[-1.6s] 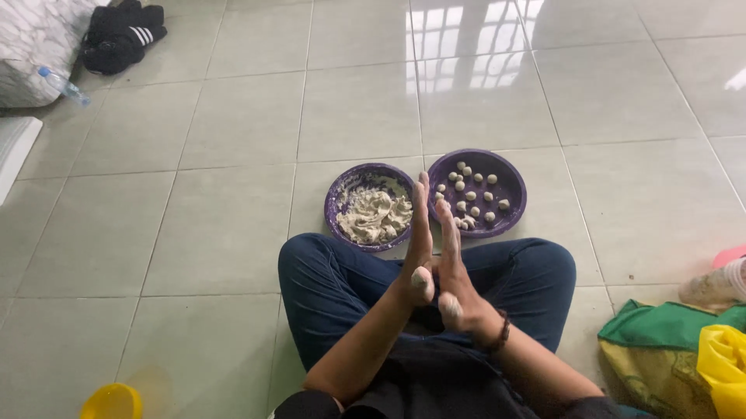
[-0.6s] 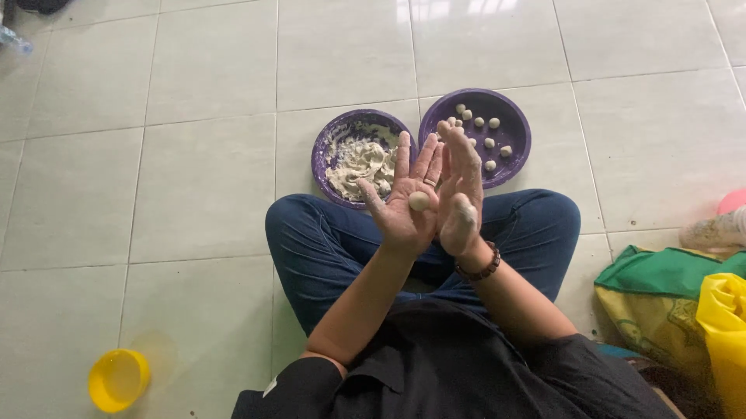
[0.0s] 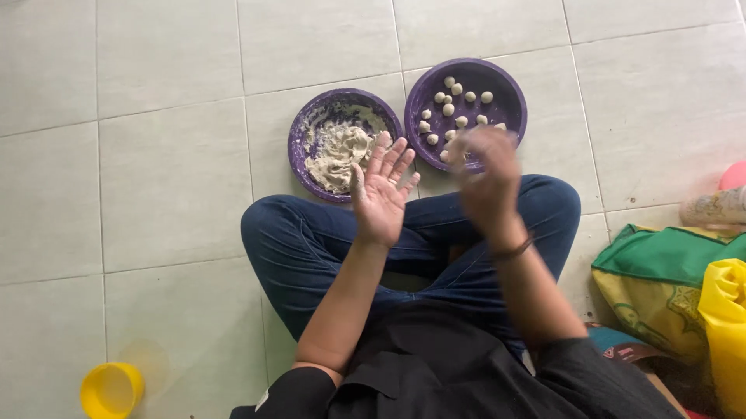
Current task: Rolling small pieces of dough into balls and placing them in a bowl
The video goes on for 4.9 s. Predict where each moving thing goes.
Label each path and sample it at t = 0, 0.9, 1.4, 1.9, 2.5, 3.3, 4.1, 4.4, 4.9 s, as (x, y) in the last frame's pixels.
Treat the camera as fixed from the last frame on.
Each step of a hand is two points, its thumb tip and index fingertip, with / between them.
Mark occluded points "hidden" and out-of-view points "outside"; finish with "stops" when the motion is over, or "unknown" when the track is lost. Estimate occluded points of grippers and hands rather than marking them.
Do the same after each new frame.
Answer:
small dough ball: (463, 151) (492, 106) stops
small dough ball: hidden hidden hidden hidden hidden hidden (375, 129) (358, 140) (350, 137)
left hand: (349, 166)/(385, 135) (358, 169)/(351, 155) (367, 186)/(363, 175) (381, 181)/(364, 171) (350, 165)/(362, 155) (396, 186)/(376, 162) (315, 98)/(362, 88) (320, 104)/(378, 94) (303, 107)/(367, 87)
right hand: (450, 147)/(453, 143) (498, 107)/(491, 103) (359, 139)/(359, 144) (362, 142)/(364, 144) (373, 171)/(375, 152) (384, 142)/(390, 141) (388, 133)/(374, 126) (359, 147)/(360, 136) (363, 141)/(355, 139)

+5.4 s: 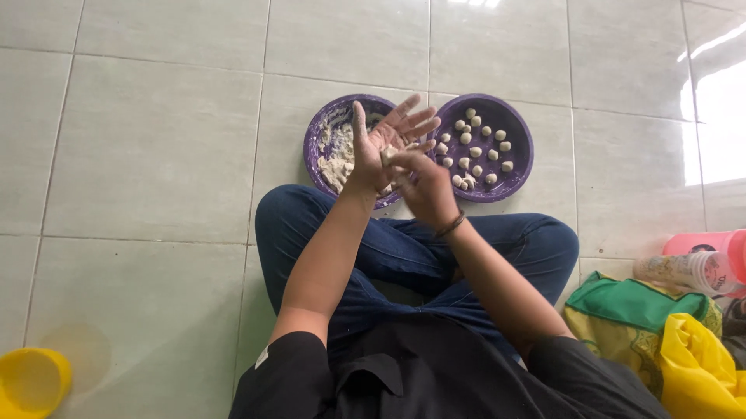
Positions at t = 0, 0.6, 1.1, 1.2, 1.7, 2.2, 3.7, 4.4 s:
small dough ball: (389, 156) (412, 171) hidden hidden hidden hidden hidden hidden
left hand: (348, 107)/(417, 97) (395, 123)/(449, 119) (434, 146)/(473, 122) (435, 148)/(473, 109) (443, 250)/(479, 162) (424, 294)/(462, 155) (458, 334)/(484, 173) (517, 346)/(540, 203)
right hand: (390, 175)/(385, 162) (417, 181)/(423, 164) (455, 194)/(491, 129) (462, 256)/(468, 157) (490, 268)/(539, 162) (499, 379)/(522, 252) (537, 309)/(595, 184) (512, 396)/(568, 272)

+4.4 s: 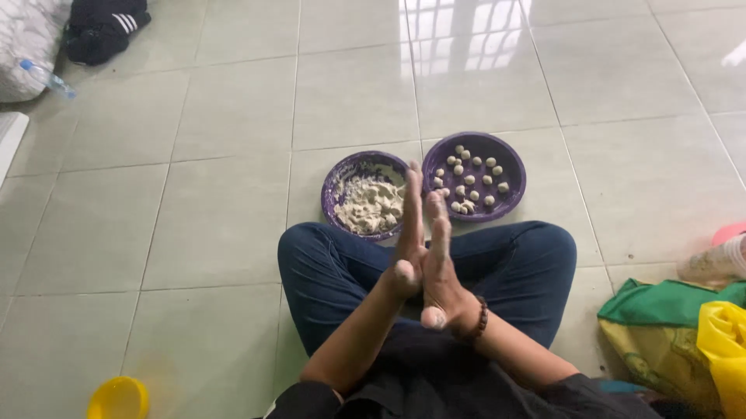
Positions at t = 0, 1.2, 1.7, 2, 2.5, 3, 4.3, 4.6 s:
small dough ball: hidden (427, 247) (433, 253) (434, 250) (435, 244) (445, 256) (436, 246) (441, 242)
left hand: (402, 268)/(408, 171) (426, 308)/(425, 196) (408, 285)/(418, 186) (398, 259)/(413, 184) (390, 279)/(417, 178) (392, 270)/(402, 167) (419, 281)/(417, 187) (407, 278)/(423, 183)
right hand: (431, 328)/(449, 220) (436, 267)/(445, 178) (432, 278)/(441, 183) (426, 314)/(435, 216) (446, 268)/(473, 173) (459, 306)/(485, 196) (458, 267)/(474, 169) (439, 269)/(455, 185)

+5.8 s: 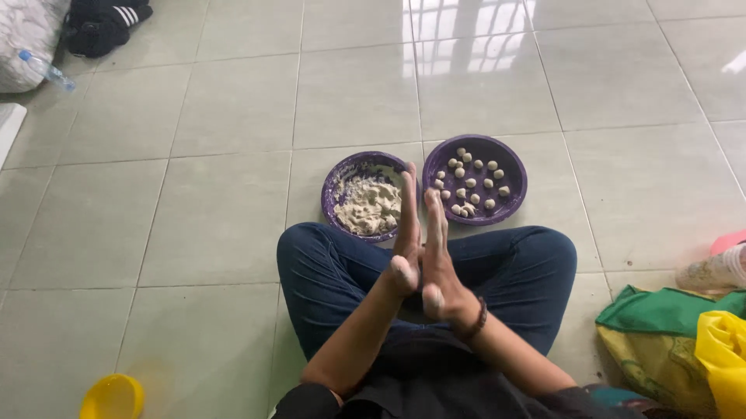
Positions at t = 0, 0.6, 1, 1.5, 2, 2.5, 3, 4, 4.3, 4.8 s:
small dough ball: (422, 249) (424, 248) (433, 248) (446, 248) (427, 247) (433, 257) (446, 249) (432, 256) (445, 249) (425, 259)
left hand: (404, 261)/(411, 172) (401, 265)/(415, 170) (410, 285)/(424, 184) (407, 290)/(427, 191) (399, 245)/(406, 162) (404, 275)/(419, 176) (451, 294)/(435, 185) (390, 286)/(411, 176) (407, 303)/(433, 191) (383, 276)/(402, 179)
right hand: (427, 300)/(434, 205) (439, 289)/(450, 194) (426, 281)/(440, 204) (437, 300)/(454, 204) (435, 286)/(445, 193) (454, 334)/(459, 219) (463, 302)/(488, 185) (443, 306)/(455, 206) (455, 276)/(472, 174) (431, 312)/(441, 212)

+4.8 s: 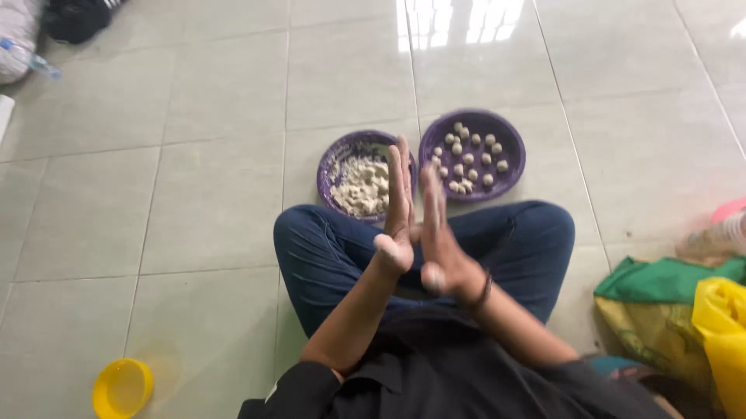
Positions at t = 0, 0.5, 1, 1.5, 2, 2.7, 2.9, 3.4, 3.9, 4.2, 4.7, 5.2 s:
small dough ball: (416, 233) (424, 231) (431, 228) (439, 226) (428, 228) (414, 230) (416, 233) (422, 241) (417, 237) (430, 236) (413, 245) (426, 243)
left hand: (374, 252)/(389, 152) (406, 254)/(430, 155) (374, 259)/(403, 153) (399, 260)/(440, 167) (383, 250)/(408, 168) (391, 260)/(392, 159) (409, 263)/(413, 170) (396, 269)/(411, 166) (381, 275)/(393, 160) (398, 261)/(425, 168) (407, 268)/(399, 166) (391, 279)/(409, 175)
right hand: (424, 285)/(430, 184) (435, 309)/(439, 201) (443, 276)/(471, 165) (448, 253)/(469, 145) (412, 263)/(424, 169) (418, 253)/(432, 153) (436, 288)/(449, 174) (433, 269)/(444, 166) (428, 255)/(441, 171) (440, 247)/(461, 155) (423, 297)/(428, 197) (440, 271)/(459, 162)

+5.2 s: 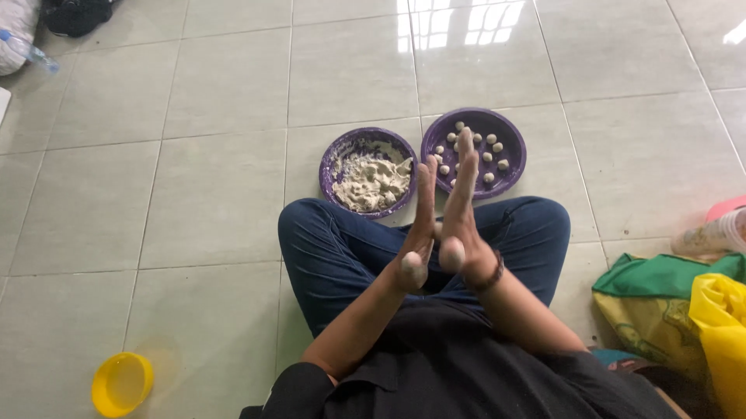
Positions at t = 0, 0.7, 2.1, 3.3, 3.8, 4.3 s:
small dough ball: (438, 230) (431, 214) (481, 125) (469, 137) stops
left hand: (404, 264)/(422, 163) (390, 253)/(424, 157) (368, 114)/(368, 105) (397, 219)/(382, 214) (399, 208)/(386, 182) (381, 197)/(385, 181)
right hand: (452, 258)/(475, 150) (446, 239)/(461, 137) (496, 118)/(502, 104) (384, 171)/(386, 171) (397, 189)/(398, 185) (393, 187)/(398, 182)

